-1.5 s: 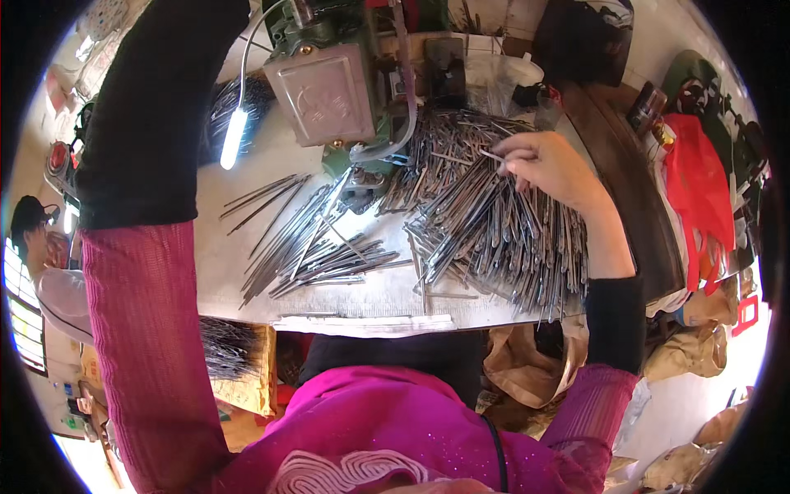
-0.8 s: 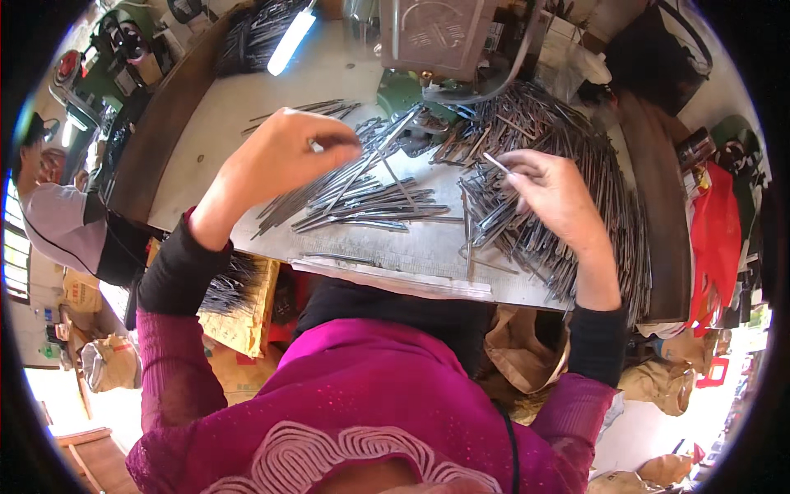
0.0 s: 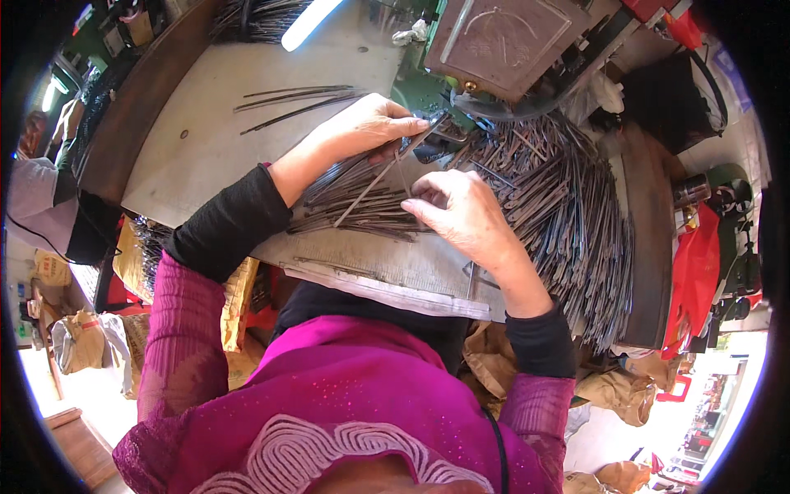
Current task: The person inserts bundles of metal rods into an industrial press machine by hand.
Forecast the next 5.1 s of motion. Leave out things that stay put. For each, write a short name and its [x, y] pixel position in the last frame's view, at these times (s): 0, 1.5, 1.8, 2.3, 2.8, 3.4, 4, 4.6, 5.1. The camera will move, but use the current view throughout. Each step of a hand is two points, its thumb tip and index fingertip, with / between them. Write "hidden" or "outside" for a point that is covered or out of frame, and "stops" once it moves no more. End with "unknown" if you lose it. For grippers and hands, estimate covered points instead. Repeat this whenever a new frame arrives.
hinged metal rod: [388, 169] [416, 157] [429, 146] [443, 115] [445, 111] [447, 112] [447, 114] [454, 115] [447, 146]
short metal strip: [409, 193] [438, 168] [450, 157] hidden hidden hidden hidden hidden hidden
left hand: [429, 126]/[408, 144] [427, 159]/[411, 166] [434, 156]/[414, 162] [425, 104]/[405, 122] [423, 101]/[413, 117] [425, 106]/[416, 117] [427, 107]/[415, 118] [427, 105]/[414, 120] [421, 128]/[409, 139]
right hand: [412, 203]/[423, 194] [454, 166]/[447, 157] [465, 154]/[456, 147] [504, 130]/[493, 130] [502, 126]/[493, 125] [504, 129]/[494, 126] [508, 131]/[508, 114] [511, 132]/[513, 113] [446, 162]/[455, 137]

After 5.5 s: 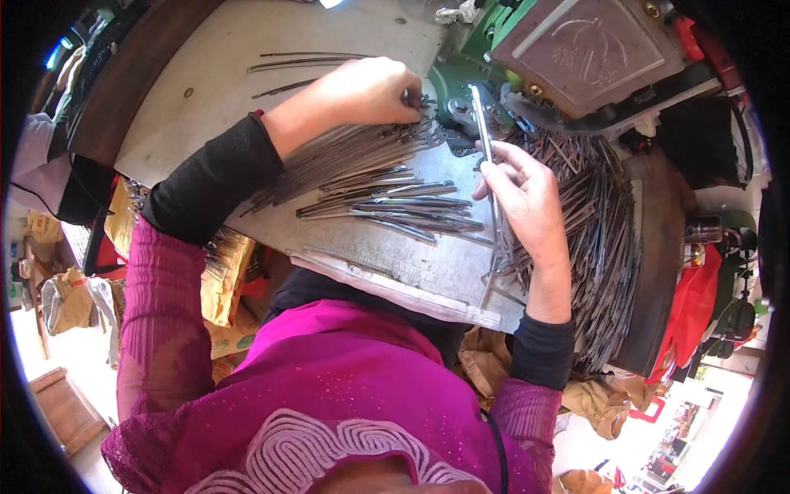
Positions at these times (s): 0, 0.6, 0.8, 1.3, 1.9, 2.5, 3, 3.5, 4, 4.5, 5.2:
hinged metal rod: [489, 167] [470, 201] [467, 203] [469, 202] [472, 195] [469, 193] [478, 193] [475, 189] [476, 190] [533, 210] hidden
thin metal wire rod: hidden [396, 163] [404, 167] [405, 168] [406, 164] [406, 161] [422, 179] [427, 174] [424, 173] hidden hidden
left hand: [417, 115]/[407, 100] [456, 115]/[456, 109] [466, 121]/[471, 113] [475, 120]/[474, 112] [486, 113]/[487, 106] [485, 110]/[476, 113] [486, 111]/[478, 120] [490, 109]/[479, 122] [490, 111]/[470, 128] [463, 132]/[442, 134] [421, 186]/[415, 172]
right hand: [488, 168]/[483, 150] [469, 191]/[462, 167] [469, 191]/[465, 172] [472, 189]/[465, 168] [479, 177]/[470, 156] [480, 169]/[470, 156] [489, 155]/[480, 147] [487, 144]/[478, 138] [486, 144]/[479, 143] [530, 182]/[520, 174] [523, 182]/[533, 177]

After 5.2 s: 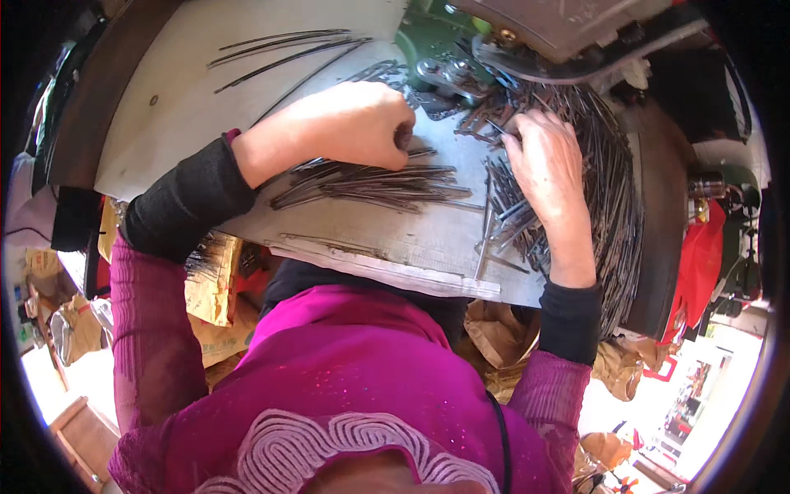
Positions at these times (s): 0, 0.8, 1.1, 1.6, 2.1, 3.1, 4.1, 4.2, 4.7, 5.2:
hinged metal rod: hidden [409, 111] [425, 92] [416, 101] [416, 83] [461, 73] [500, 140] [491, 141] [481, 137] [485, 135]
short metal strip: [499, 128] [466, 110] [468, 99] [461, 97] [474, 87] [482, 85] hidden hidden hidden hidden
long metal rod: hidden hidden hidden hidden hidden hidden [363, 51] [377, 56] [397, 68] [400, 68]
left hand: [396, 156]/[389, 141] [424, 107]/[435, 105] [434, 97]/[429, 107] [440, 88]/[421, 111] [452, 68]/[432, 85] [450, 69]/[434, 85] [351, 55]/[345, 47] [365, 59]/[361, 49] [403, 75]/[399, 59] [408, 73]/[405, 56]
right hand: [508, 140]/[518, 133] [486, 131]/[478, 127] [480, 117]/[470, 112] [474, 111]/[462, 108] [485, 92]/[470, 90] [499, 95]/[489, 85] [521, 86]/[502, 80] [497, 90]/[477, 89] [472, 88]/[460, 92] [480, 87]/[462, 90]

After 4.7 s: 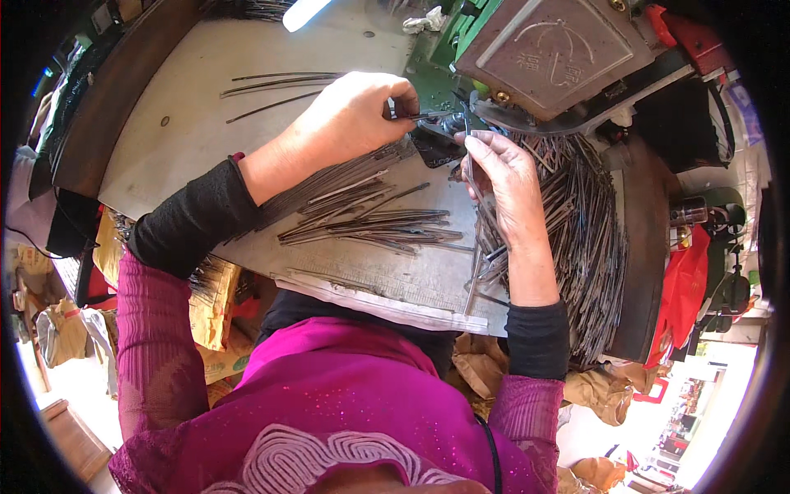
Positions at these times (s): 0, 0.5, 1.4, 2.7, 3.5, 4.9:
hinged metal rod: [476, 185] [480, 183] hidden [482, 184] [467, 184] [440, 171]
long metal rod: [405, 117] [407, 118] [404, 117] [378, 170] [444, 201] [410, 186]
left hand: [410, 125]/[406, 108] [414, 123]/[413, 106] [413, 119]/[413, 103] [435, 118]/[427, 124] [445, 121]/[443, 134] [450, 132]/[436, 145]

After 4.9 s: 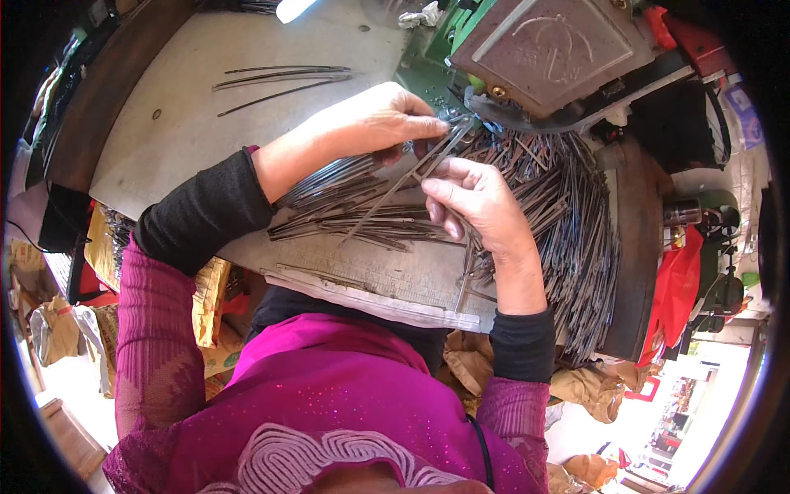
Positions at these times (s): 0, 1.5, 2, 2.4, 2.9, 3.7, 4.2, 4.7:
hinged metal rod: [432, 167] [465, 112] [465, 113] [476, 115] [442, 139] [442, 199] stops
left hand: [443, 127]/[428, 140] [443, 99]/[419, 114] [444, 98]/[427, 113] [448, 101]/[431, 109] [426, 106]/[415, 120] [401, 99]/[400, 83] [437, 112]/[430, 113] [446, 113]/[446, 111]
right hand: [429, 181]/[418, 182] [515, 133]/[500, 127] [515, 132]/[503, 126] [520, 136]/[515, 123] [455, 161]/[457, 151] [440, 194]/[438, 175] [436, 195]/[434, 177] [442, 187]/[439, 169]

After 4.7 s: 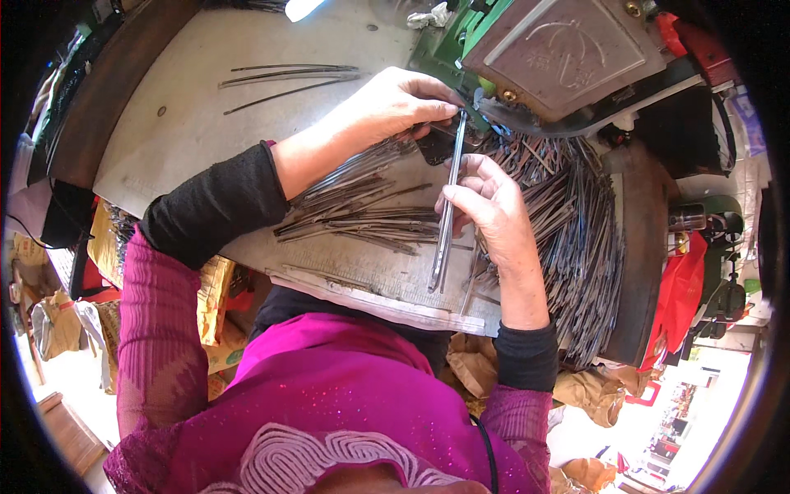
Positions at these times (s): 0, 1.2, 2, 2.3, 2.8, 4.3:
hinged metal rod: [448, 201] [457, 200] [458, 198] [457, 198] [570, 225] hidden
thin metal wire rod: [385, 161] [403, 193] [401, 190] [430, 194] hidden hidden
metal rod: hidden hidden hidden hidden [423, 185] [404, 157]
left hand: [457, 115]/[457, 112] [466, 118]/[457, 130] [463, 117]/[447, 135] [470, 121]/[449, 137] [413, 187]/[407, 171] [429, 150]/[428, 140]
right hand: [452, 189]/[449, 171] [466, 159]/[459, 153] [465, 154]/[456, 149] [464, 152]/[450, 150] [575, 180]/[584, 171] [458, 175]/[457, 167]

